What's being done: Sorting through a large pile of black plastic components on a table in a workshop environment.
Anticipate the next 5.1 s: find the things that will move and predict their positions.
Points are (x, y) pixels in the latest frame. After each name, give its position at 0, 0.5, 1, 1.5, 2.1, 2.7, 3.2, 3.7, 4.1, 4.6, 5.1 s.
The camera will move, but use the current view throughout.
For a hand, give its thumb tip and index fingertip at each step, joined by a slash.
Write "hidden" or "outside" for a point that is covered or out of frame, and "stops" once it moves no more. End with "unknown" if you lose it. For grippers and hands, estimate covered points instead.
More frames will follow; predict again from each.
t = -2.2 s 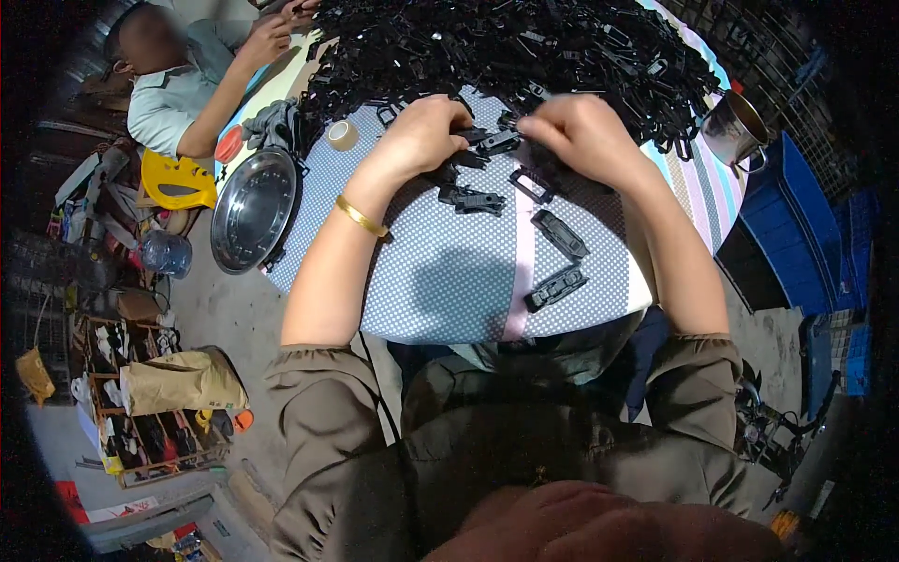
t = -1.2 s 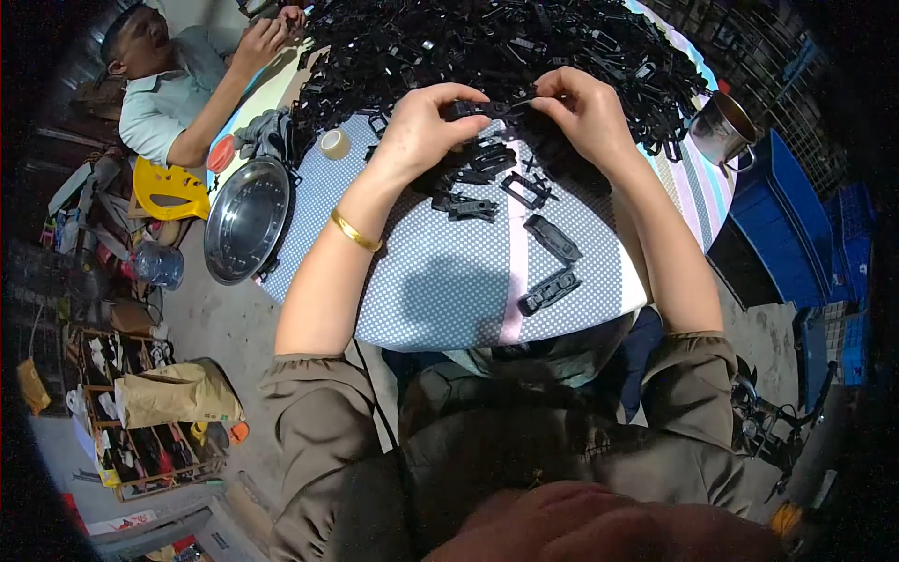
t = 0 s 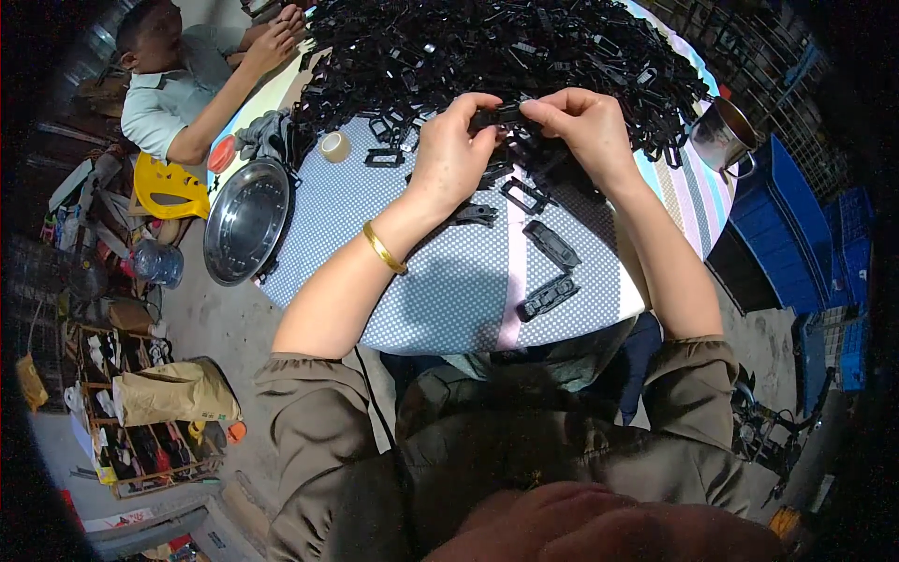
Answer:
black plastic buckle: (500, 118) (494, 113) (476, 98) (490, 116) (502, 112) (575, 249) (600, 283) stops
black plastic buckle: hidden hidden hidden hidden hidden (458, 145) (465, 141) (479, 126) (491, 113) (494, 121) (497, 124)
left hand: (492, 129)/(493, 106) (495, 126)/(497, 91) (457, 94)/(458, 78) (471, 101)/(491, 100) (493, 110)/(496, 87) (565, 266)/(576, 240) (466, 154)/(456, 135) (497, 156)/(506, 136) (491, 120)/(489, 112) (470, 100)/(495, 108) (481, 106)/(498, 106)
right hand: (522, 111)/(533, 117) (513, 117)/(529, 123) (515, 145)/(536, 133) (524, 120)/(519, 78) (507, 126)/(500, 92) (504, 162)/(498, 142) (513, 159)/(521, 151) (399, 127)/(379, 135) (441, 79)/(454, 68) (512, 127)/(504, 106) (526, 129)/(509, 112)

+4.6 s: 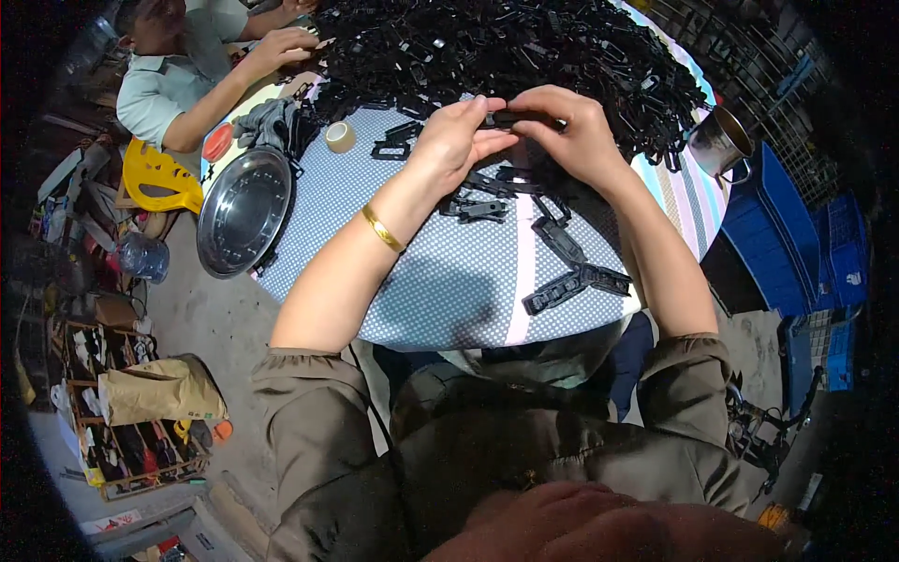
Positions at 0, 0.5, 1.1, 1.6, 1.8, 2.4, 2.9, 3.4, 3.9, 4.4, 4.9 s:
black plastic buckle: (506, 118) (509, 121) (511, 117) (521, 129) (523, 136) (515, 130) (511, 129) (519, 123) (506, 119) (512, 113) (520, 264)
left hand: (481, 96)/(504, 105) (492, 103)/(507, 103) (499, 106)/(514, 102) (501, 115)/(506, 111) (505, 122)/(512, 120) (496, 115)/(503, 115) (494, 116)/(503, 114) (502, 117)/(513, 110) (513, 125)/(498, 101) (513, 112)/(512, 87) (566, 210)/(575, 200)
right hand: (523, 125)/(516, 104) (536, 128)/(522, 110) (534, 130)/(523, 110) (605, 81)/(605, 68) (584, 94)/(585, 76) (589, 109)/(583, 94) (583, 87)/(574, 55) (542, 113)/(533, 94) (530, 118)/(528, 95) (543, 110)/(522, 107) (555, 87)/(544, 66)

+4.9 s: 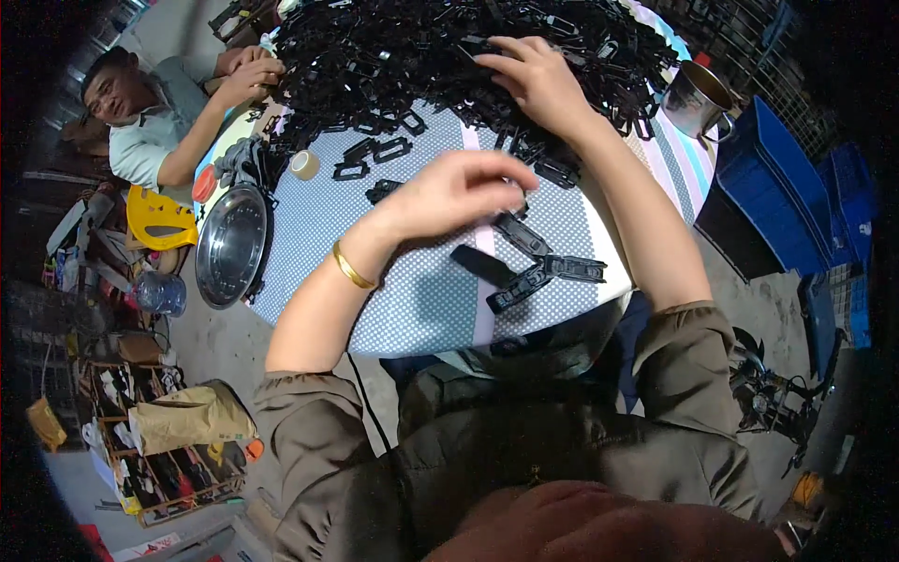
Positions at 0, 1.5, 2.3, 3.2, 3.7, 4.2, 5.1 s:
black plastic buckle: hidden (458, 112) (461, 124) (440, 106) (451, 108) (456, 111) (543, 199)
left hand: (518, 203)/(531, 190) (433, 102)/(448, 96) (451, 112)/(460, 105) (415, 100)/(426, 93) (431, 106)/(441, 94) (450, 114)/(457, 99) (524, 203)/(540, 176)
right hand: (503, 75)/(485, 56) (482, 101)/(472, 91) (470, 124)/(466, 110) (486, 141)/(485, 126) (487, 115)/(481, 102) (478, 125)/(452, 90) (491, 97)/(487, 101)

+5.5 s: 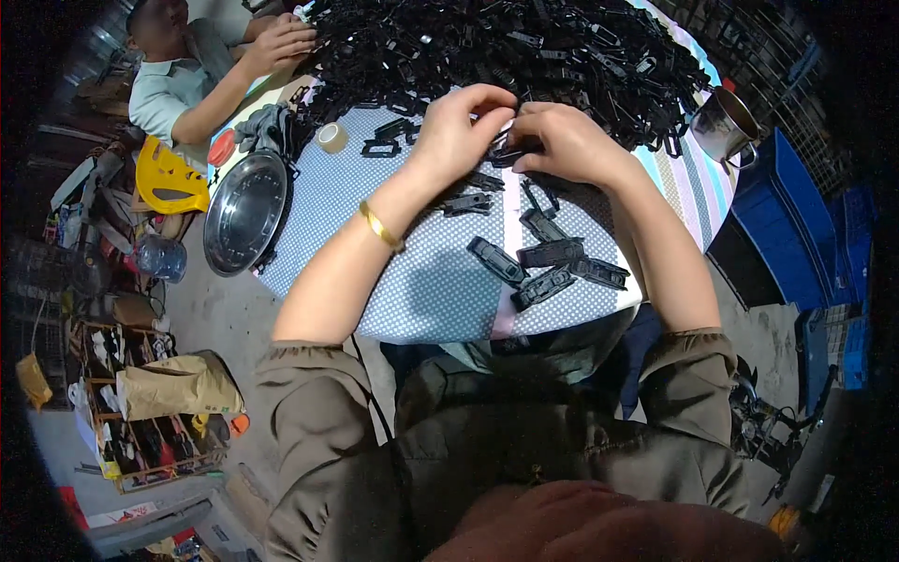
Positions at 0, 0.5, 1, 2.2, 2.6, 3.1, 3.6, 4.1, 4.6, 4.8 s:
black plastic buckle: hidden (494, 108) (427, 70) (435, 56) (579, 188) (570, 172) (552, 145) (515, 111) (509, 128) (510, 127)
left hand: (508, 114)/(507, 99) (493, 124)/(483, 107) (433, 60)/(424, 51) (407, 59)/(411, 51) (575, 201)/(587, 174) (566, 186)/(575, 160) (542, 161)/(547, 132) (512, 108)/(514, 93) (502, 129)/(507, 119) (500, 124)/(504, 112)
right hand: (520, 159)/(517, 132) (534, 96)/(541, 91) (553, 85)/(551, 69) (531, 118)/(507, 94) (480, 116)/(480, 103) (446, 106)/(438, 95) (388, 95)/(381, 81) (501, 86)/(494, 52) (524, 120)/(514, 102) (536, 106)/(528, 91)

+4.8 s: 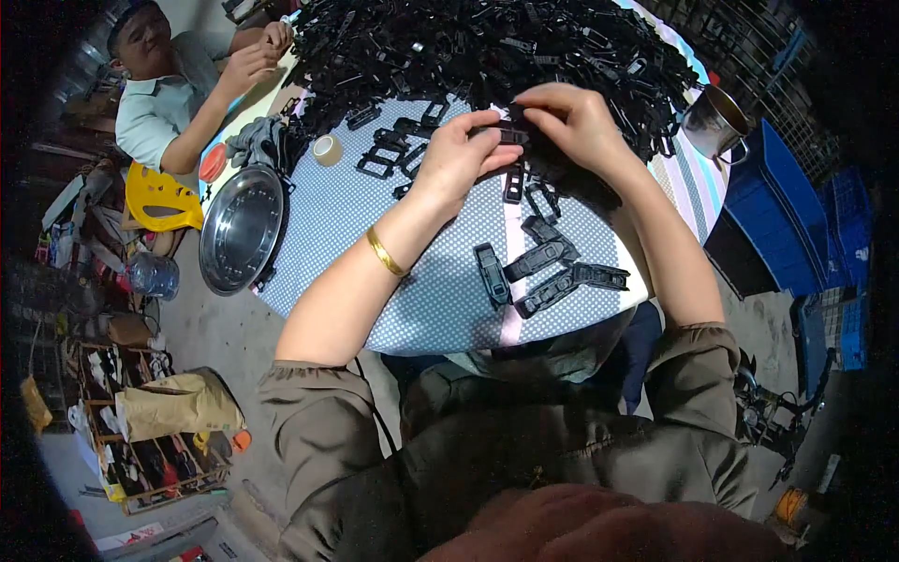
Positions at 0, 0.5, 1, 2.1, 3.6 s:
black plastic buckle: (506, 135) (496, 123) (500, 125) (468, 95) (468, 144)
left hand: (496, 132)/(499, 119) (479, 117)/(493, 107) (483, 111)/(504, 105) (444, 90)/(452, 79) (453, 147)/(466, 124)
right hand: (531, 113)/(522, 97) (525, 127)/(515, 117) (528, 133)/(513, 120) (525, 96)/(521, 93) (571, 150)/(555, 129)

